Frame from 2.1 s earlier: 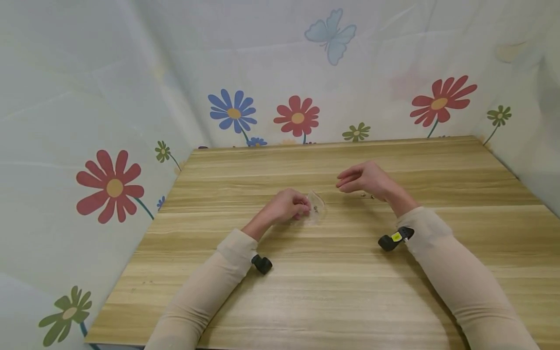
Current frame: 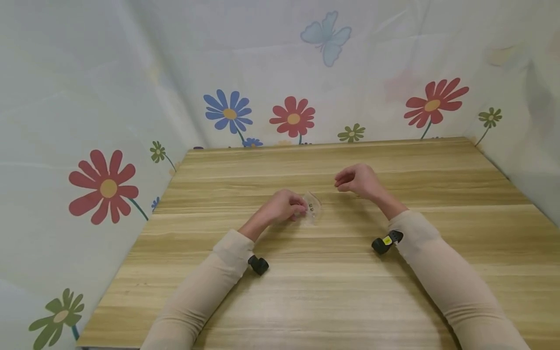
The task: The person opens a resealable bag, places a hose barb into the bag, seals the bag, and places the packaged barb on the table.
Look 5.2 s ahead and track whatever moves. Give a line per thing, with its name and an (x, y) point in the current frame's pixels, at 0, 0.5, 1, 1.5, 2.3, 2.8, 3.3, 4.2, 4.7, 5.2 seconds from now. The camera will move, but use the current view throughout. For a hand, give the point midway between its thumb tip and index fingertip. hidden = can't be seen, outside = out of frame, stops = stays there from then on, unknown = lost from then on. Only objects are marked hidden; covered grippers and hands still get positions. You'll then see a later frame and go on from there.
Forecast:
small metal hose barb: hidden hidden (367, 196) (367, 196) (363, 189) (345, 190) (327, 194) (314, 197) hidden hidden
right hand: (330, 184) (350, 186) (358, 192) (358, 191) (356, 186) (340, 186) (322, 190) (310, 193) (319, 186) (345, 184)

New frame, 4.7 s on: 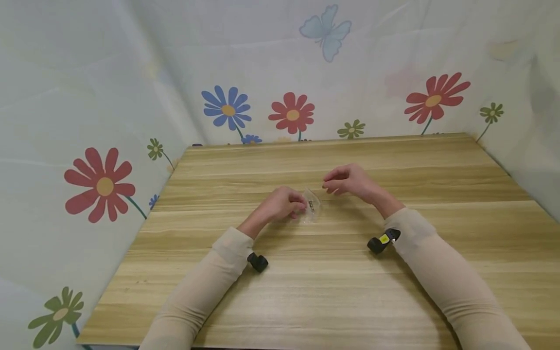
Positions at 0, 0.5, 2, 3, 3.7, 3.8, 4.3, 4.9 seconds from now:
small metal hose barb: (358, 192) (358, 192) (344, 188) (315, 194) hidden hidden hidden hidden
right hand: (318, 183) (345, 181) (339, 186) (311, 192) (309, 195) (308, 195) (310, 197) (307, 211)

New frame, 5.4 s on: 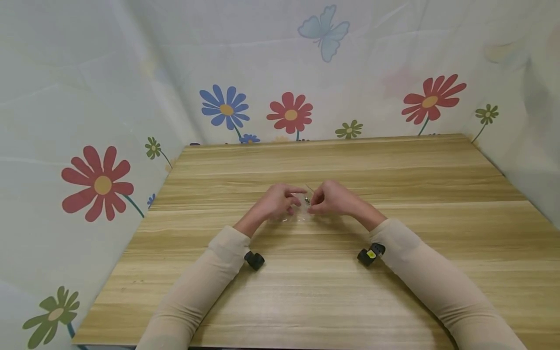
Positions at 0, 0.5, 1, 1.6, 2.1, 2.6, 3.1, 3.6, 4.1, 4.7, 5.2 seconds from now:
clear resealable bag: (300, 208) (299, 211) (310, 214) (311, 204) (310, 194) (310, 191) (311, 192) (309, 195) (314, 194) (315, 193) (311, 195)
left hand: (295, 195) (294, 195) (293, 193) (293, 182) (291, 172) (290, 168) (294, 168) (302, 171) (302, 171) (302, 174) (293, 176)
right hand: (305, 210) (309, 203) (316, 194) (319, 183) (321, 173) (322, 167) (312, 175) (309, 177) (307, 173) (307, 175) (313, 177)

